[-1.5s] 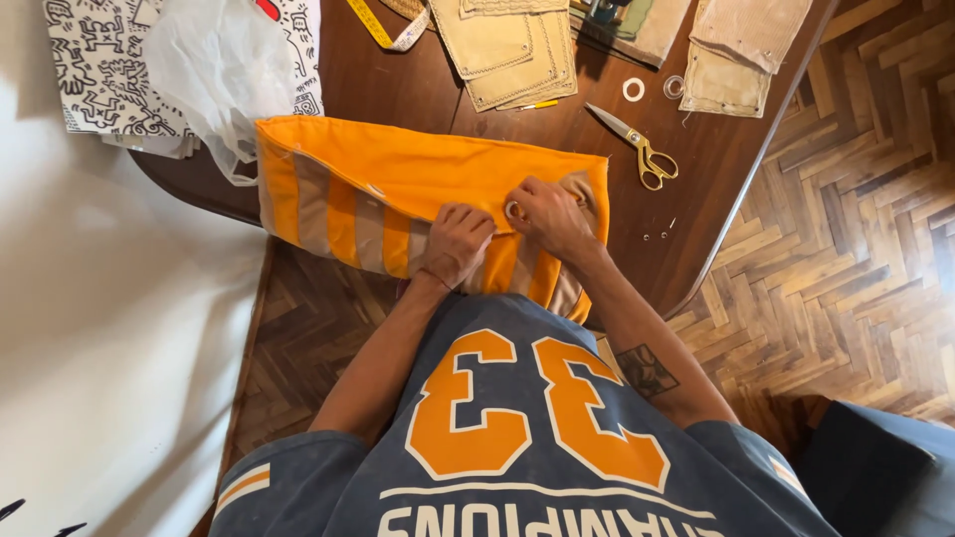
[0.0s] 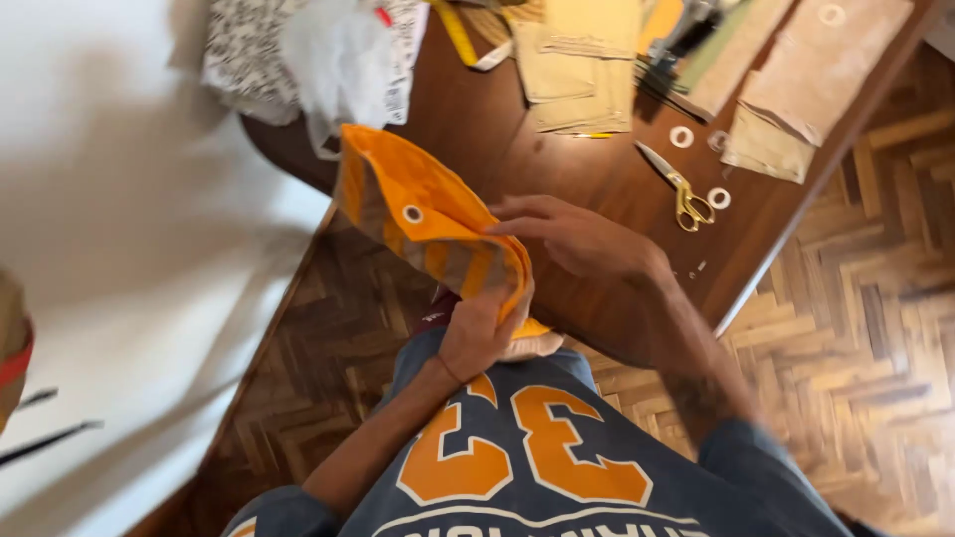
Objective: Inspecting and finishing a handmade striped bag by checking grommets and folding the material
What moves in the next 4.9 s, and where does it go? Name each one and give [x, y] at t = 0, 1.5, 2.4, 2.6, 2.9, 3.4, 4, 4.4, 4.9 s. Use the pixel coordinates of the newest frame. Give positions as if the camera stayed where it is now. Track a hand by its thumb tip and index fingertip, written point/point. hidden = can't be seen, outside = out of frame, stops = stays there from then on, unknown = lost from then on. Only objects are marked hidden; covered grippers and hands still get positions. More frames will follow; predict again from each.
orange and beige striped bag: [440, 239] [502, 245] [504, 182] [506, 178] [510, 181] [500, 196] [504, 190] stops
yellow seam ripper: [595, 136] [595, 136] [595, 136] hidden hidden hidden hidden hidden [592, 203]
left hand: [523, 306]/[519, 288] [361, 138]/[363, 119] [520, 125]/[525, 134] [565, 218]/[564, 223] [582, 154]/[580, 146] [579, 185]/[576, 170] [574, 182]/[574, 170] [599, 180]/[587, 177] [600, 177]/[596, 176]
right hand: [559, 242]/[489, 230] [714, 298]/[756, 285] [689, 201]/[694, 206] [801, 227]/[753, 249] [612, 133]/[614, 129] [577, 171]/[592, 155] [598, 148]/[603, 154] [623, 130]/[630, 129] [587, 197]/[586, 205]

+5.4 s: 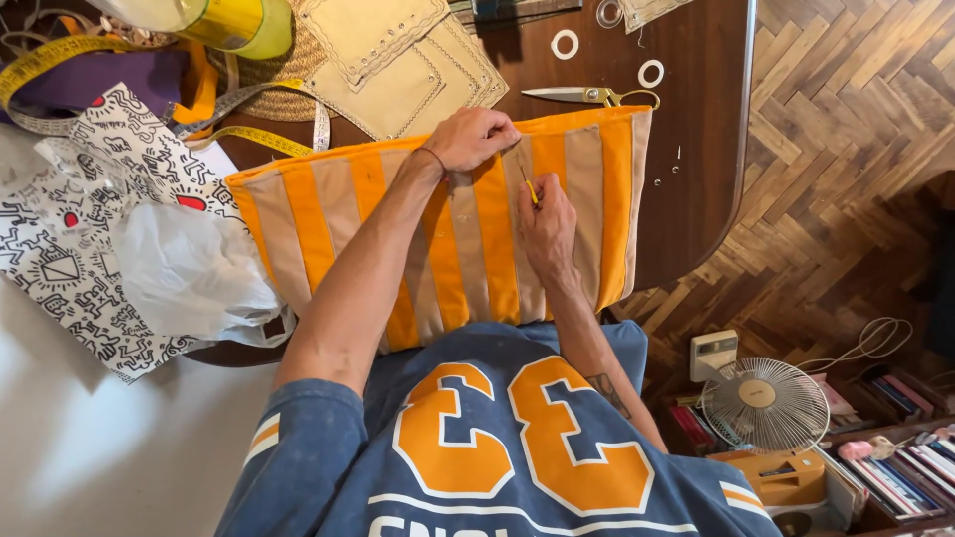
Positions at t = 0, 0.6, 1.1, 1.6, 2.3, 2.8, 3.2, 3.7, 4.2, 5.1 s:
left hand: [520, 138]/[515, 142] [512, 168]/[518, 135] [515, 167]/[518, 136] [513, 169]/[518, 137] [516, 157]/[521, 137] [518, 169]/[530, 158] [517, 172]/[528, 161] [522, 178]/[531, 160] [515, 185]/[524, 164] [513, 183]/[533, 161]
right hand: [525, 185]/[535, 197] [519, 185]/[532, 199] [520, 185]/[527, 201] [519, 184]/[525, 193] [522, 183]/[527, 189] [521, 179]/[521, 184] stops

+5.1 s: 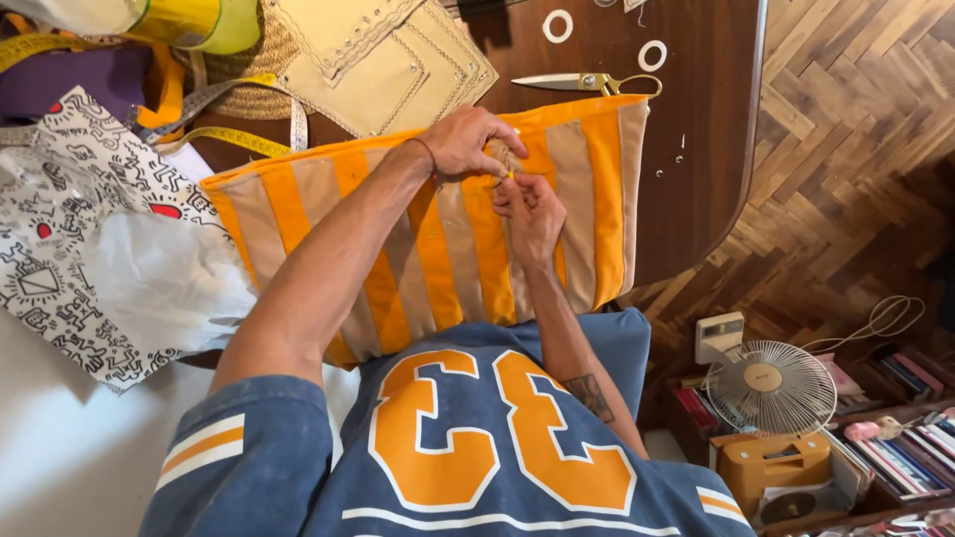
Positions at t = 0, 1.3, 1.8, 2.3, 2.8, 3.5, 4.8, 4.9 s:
yellow seam ripper: [509, 172] [509, 175] [545, 182] [540, 182] [540, 182] [533, 161] stops
left hand: [505, 179]/[525, 156] [506, 179]/[528, 155] [503, 161]/[524, 132] [497, 158]/[517, 126] [508, 142]/[517, 128] [506, 139]/[516, 121] [523, 147]/[514, 111] [514, 152]/[509, 111]
right hand: [510, 178]/[510, 175] [505, 179]/[508, 182] [535, 178]/[542, 174] [525, 172]/[533, 170] [526, 172]/[534, 186] [523, 159]/[526, 158] stops

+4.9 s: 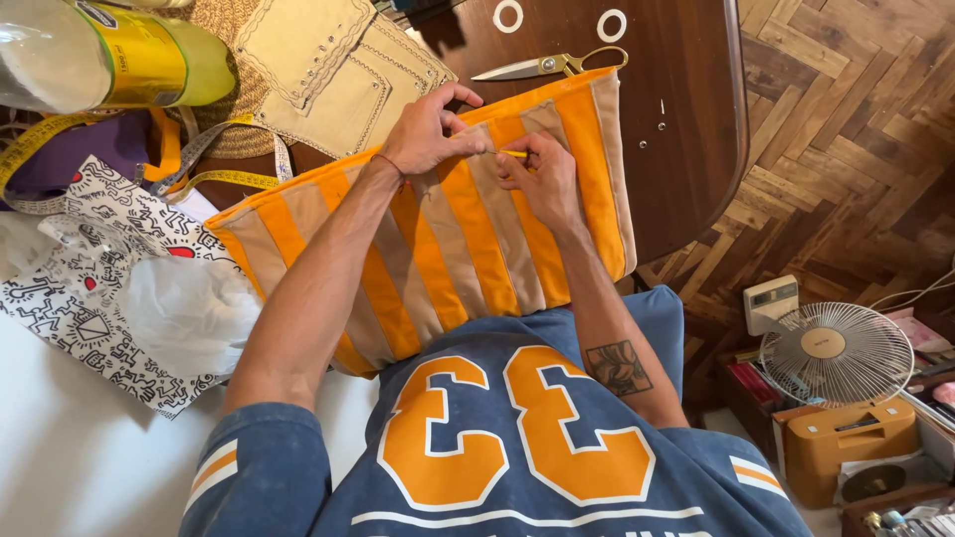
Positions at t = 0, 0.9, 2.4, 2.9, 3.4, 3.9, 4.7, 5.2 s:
yellow seam ripper: [510, 154] [507, 196] [480, 181] [470, 186] [469, 183] [479, 180] [603, 77] [554, 17]
left hand: [488, 148]/[478, 109] [485, 187]/[487, 178] [471, 167]/[472, 154] [474, 166]/[473, 154] [474, 162]/[472, 158] [472, 161]/[474, 154] [486, 169]/[459, 170] [467, 159]/[466, 158]
right hand: [497, 155]/[503, 157] [496, 197]/[505, 188] [476, 184]/[470, 213] [468, 177]/[453, 196] [470, 174]/[454, 188] [475, 183]/[460, 201] [586, 73]/[589, 54] outside

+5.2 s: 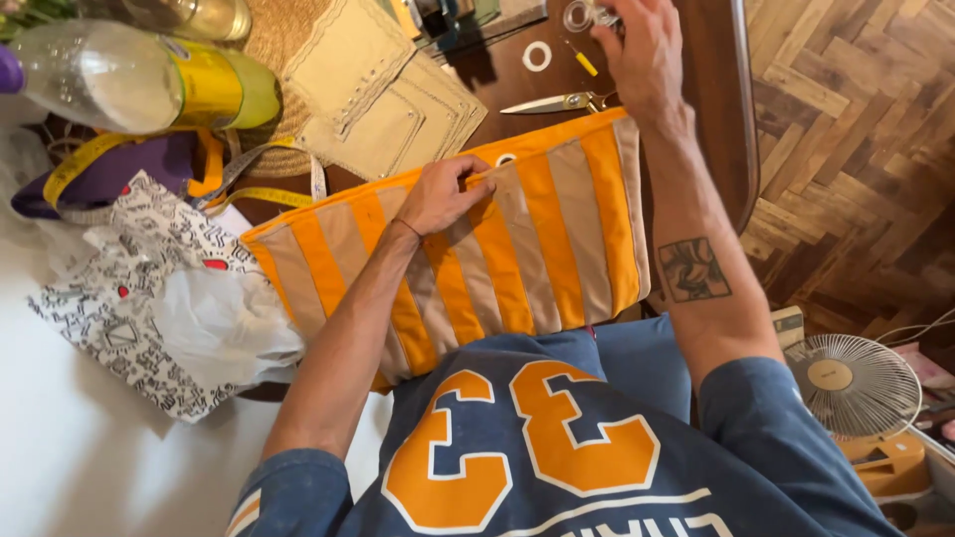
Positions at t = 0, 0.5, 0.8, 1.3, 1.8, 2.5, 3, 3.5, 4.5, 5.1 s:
silver metal grommet: [604, 18] [541, 127] [504, 191] [504, 184] hidden hidden hidden hidden hidden [510, 214]
left hand: [489, 185]/[487, 183] [495, 180]/[494, 165] [496, 183]/[497, 170] [506, 200]/[499, 176] [503, 221]/[503, 217] [491, 230]/[502, 212] [501, 240]/[503, 215] [496, 234]/[505, 208] [510, 206]/[515, 219] [519, 164]/[496, 127]

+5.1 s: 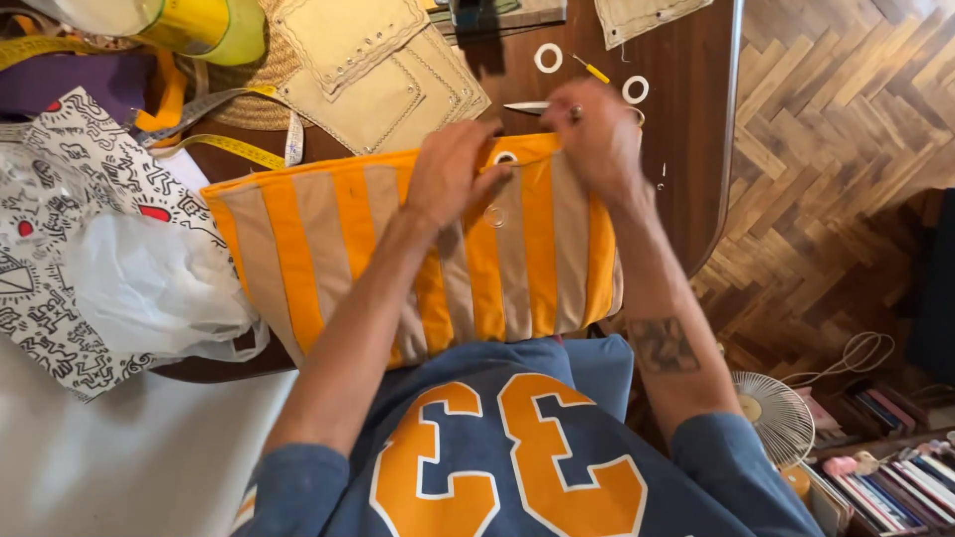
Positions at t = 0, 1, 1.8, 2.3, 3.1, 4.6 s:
orange and beige striped bag: [422, 251] [432, 240] [434, 236] stops
yellow seam ripper: [592, 70] [512, 204] [511, 200] [510, 193] [508, 198] [505, 201]
left hand: [516, 165]/[499, 123] [503, 171]/[505, 165] [503, 173]/[505, 168] [502, 175]/[502, 164] [500, 202]/[514, 153] [499, 180]/[495, 175]
right hand: [546, 118]/[553, 102] [510, 203]/[508, 219] [513, 199]/[507, 232] [515, 190]/[507, 224] [503, 203]/[499, 218] [506, 210]/[490, 239]

